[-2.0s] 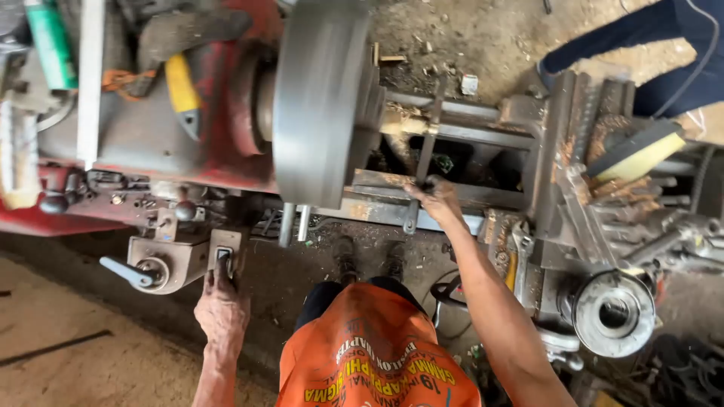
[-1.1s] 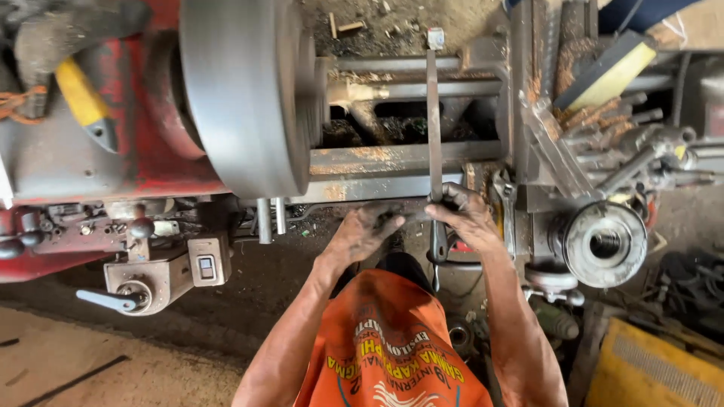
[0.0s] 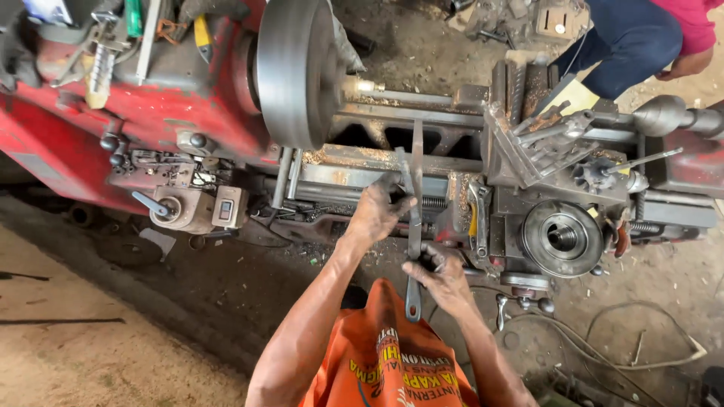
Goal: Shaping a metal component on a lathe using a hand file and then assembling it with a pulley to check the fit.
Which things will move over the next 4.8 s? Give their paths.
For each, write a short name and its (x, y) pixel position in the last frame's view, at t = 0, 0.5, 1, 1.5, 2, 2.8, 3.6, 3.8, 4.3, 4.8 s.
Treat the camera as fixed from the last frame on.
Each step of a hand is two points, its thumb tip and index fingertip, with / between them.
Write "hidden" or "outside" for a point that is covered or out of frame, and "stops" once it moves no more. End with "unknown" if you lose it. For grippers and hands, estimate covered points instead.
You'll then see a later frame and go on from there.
flat metal hand file with dark handle: (415, 220) (397, 215) (366, 198) (371, 185) (352, 189) (379, 145) (382, 102) stops
small grey and yellow sandpaper strip: (405, 175) (387, 191) (352, 190) (335, 189) hidden hidden hidden hidden hidden hidden
left hand: (413, 199)/(404, 184) (397, 212)/(396, 209) (358, 222)/(352, 220) (356, 212)/(348, 203) (351, 195)/(356, 213) (379, 133)/(390, 154) (382, 92)/(395, 107) (379, 89)/(392, 102) (385, 108)/(399, 124) (381, 100)/(388, 118)
right hand: (402, 270)/(411, 265) (399, 273)/(392, 264) (443, 139)/(422, 157) (352, 174)/(378, 188) (369, 154)/(369, 165) (381, 109)/(384, 117) (373, 61)/(385, 70) (376, 60)/(391, 71) (385, 95)/(385, 100) (385, 94)/(384, 97)

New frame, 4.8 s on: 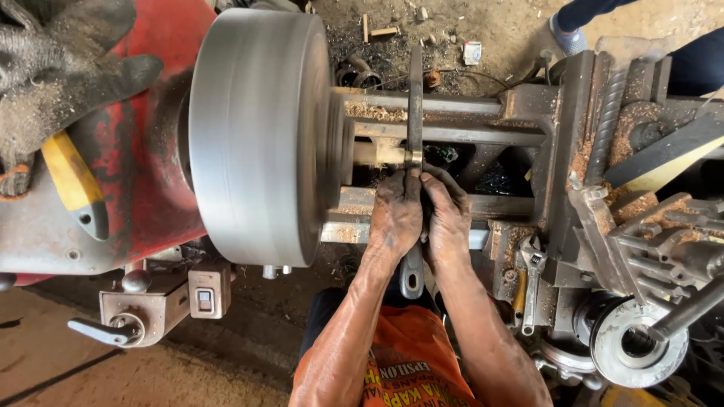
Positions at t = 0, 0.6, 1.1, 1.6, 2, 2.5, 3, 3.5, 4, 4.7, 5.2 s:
flat metal hand file with dark handle: (414, 170) (414, 166) (414, 175) (414, 166) (415, 167) (416, 162) (416, 162) (416, 166) (414, 175) (413, 189) (415, 163)
left hand: (413, 166)/(422, 185) (412, 161)/(423, 178) (414, 171)/(423, 185) (417, 163)/(426, 176) (416, 163)/(426, 175) (427, 165)/(429, 173) (416, 170)/(423, 182) (423, 179)/(427, 193) (415, 191)/(421, 192) (415, 196)/(419, 200) (419, 173)/(423, 174)
right hand: (424, 175)/(420, 168) (421, 169)/(418, 161) (419, 180)/(414, 177) (416, 170)/(415, 163) (420, 170)/(418, 165) (424, 167)/(421, 162) (420, 172)/(417, 165) (418, 177)/(413, 170) (415, 189)/(409, 179) (416, 203)/(412, 194) (415, 176)/(409, 168)

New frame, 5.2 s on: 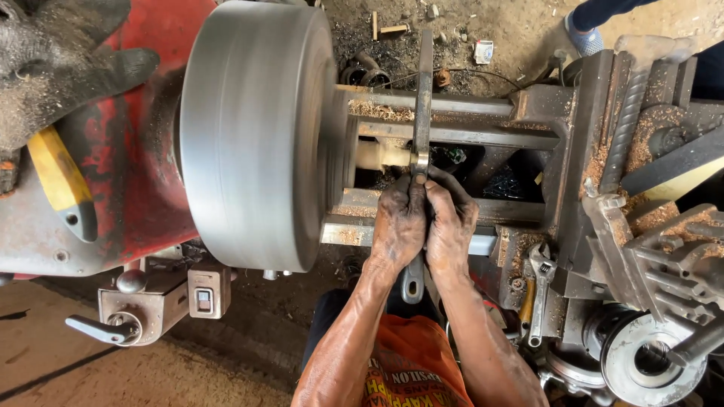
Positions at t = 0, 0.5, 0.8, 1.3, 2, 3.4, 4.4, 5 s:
flat metal hand file with dark handle: (420, 165) (419, 161) (418, 182) (419, 192) (418, 206) (414, 237) (419, 162) (420, 163)
left hand: (424, 176)/(428, 177) (425, 176)/(429, 184) (423, 195)/(431, 201) (420, 208)/(425, 216) (421, 222)/(428, 232) (419, 246)/(428, 265) (418, 171)/(430, 179) (421, 172)/(435, 183)
right hand: (419, 180)/(413, 171) (418, 179)/(412, 174) (419, 197)/(413, 188) (423, 208)/(416, 197) (420, 227)/(416, 211) (415, 256)/(414, 239) (423, 154)/(432, 157) (421, 158)/(427, 154)

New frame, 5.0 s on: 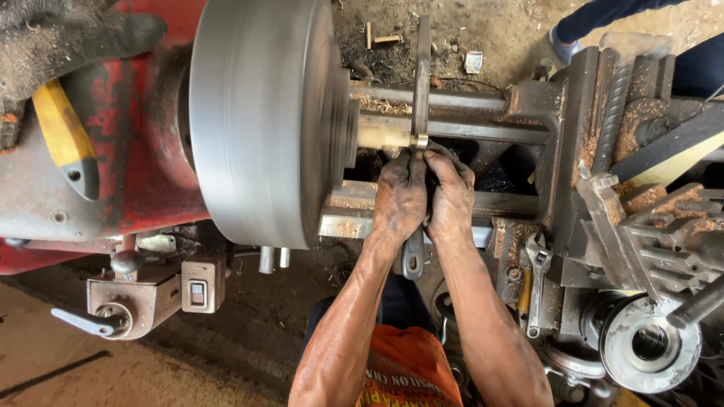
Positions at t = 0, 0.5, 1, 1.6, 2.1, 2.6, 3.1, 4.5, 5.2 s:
flat metal hand file with dark handle: (419, 147) (418, 154) (418, 169) (417, 173) (418, 158) (419, 153) (416, 180) (418, 155) (418, 155)
small grey and yellow sandpaper strip: hidden hidden hidden hidden hidden hidden hidden (391, 189) (360, 211)
blue-grey switch lever: (81, 322) (81, 322) (81, 322) (81, 322) (81, 322) (81, 322) (81, 322) (81, 322) (96, 305)
left hand: (421, 155)/(433, 167) (422, 159)/(435, 175) (418, 175)/(432, 191) (420, 185)/(433, 200) (421, 166)/(431, 180) (422, 157)/(432, 170) (417, 188)/(426, 196) (159, 341)/(152, 336) (126, 303)/(86, 292)
right hand: (421, 141)/(425, 140) (418, 150)/(420, 146) (418, 165)/(418, 158) (414, 176)/(414, 171) (419, 159)/(418, 153) (420, 159)/(414, 152) (417, 188)/(409, 178) (413, 204)/(413, 196) (375, 228)/(381, 213)

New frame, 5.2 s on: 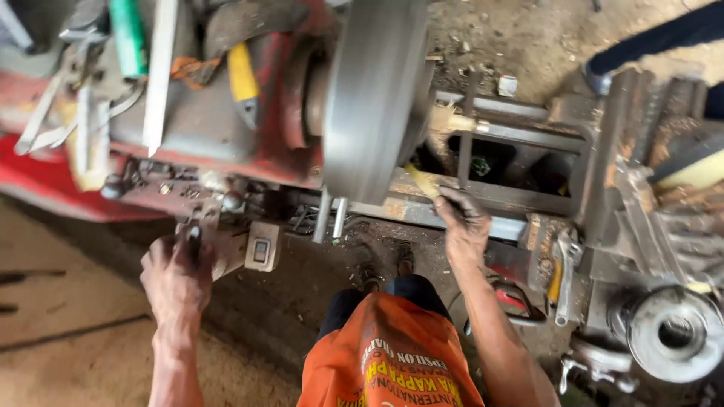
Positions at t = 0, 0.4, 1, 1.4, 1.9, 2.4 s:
small grey and yellow sandpaper strip: (424, 182) (432, 193) (397, 188) (399, 185) (427, 190) hidden
left hand: (214, 246)/(185, 232) (375, 264)/(376, 259) (395, 211)/(409, 220) (397, 206)/(413, 212) (422, 222)/(431, 216) (487, 215)/(496, 198)
right hand: (436, 198)/(442, 186) (445, 210)/(446, 206) (452, 211)/(452, 200) (454, 281)/(455, 275) (475, 313)/(473, 303) (522, 331)/(520, 316)

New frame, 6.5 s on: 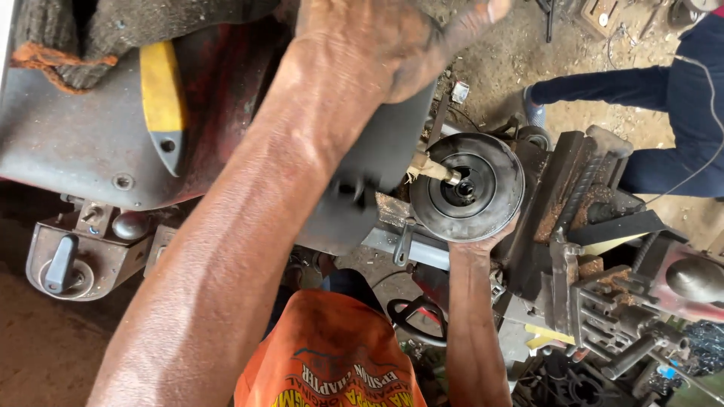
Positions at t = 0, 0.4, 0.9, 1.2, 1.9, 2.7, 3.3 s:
round steel pulley: (466, 188) (458, 178) (450, 178) (450, 181) (452, 177) (452, 177) (463, 185)
left hand: (470, 61)/(437, 70) (459, 68)/outside (443, 57)/outside (447, 57)/outside (446, 51)/outside (435, 49)/outside (459, 51)/outside
right hand: outside/(535, 397) (512, 298)/(516, 260) (486, 205)/(483, 167) (486, 196)/(478, 156) (483, 192)/(489, 160) (482, 193)/(486, 162) (480, 188)/(483, 152)

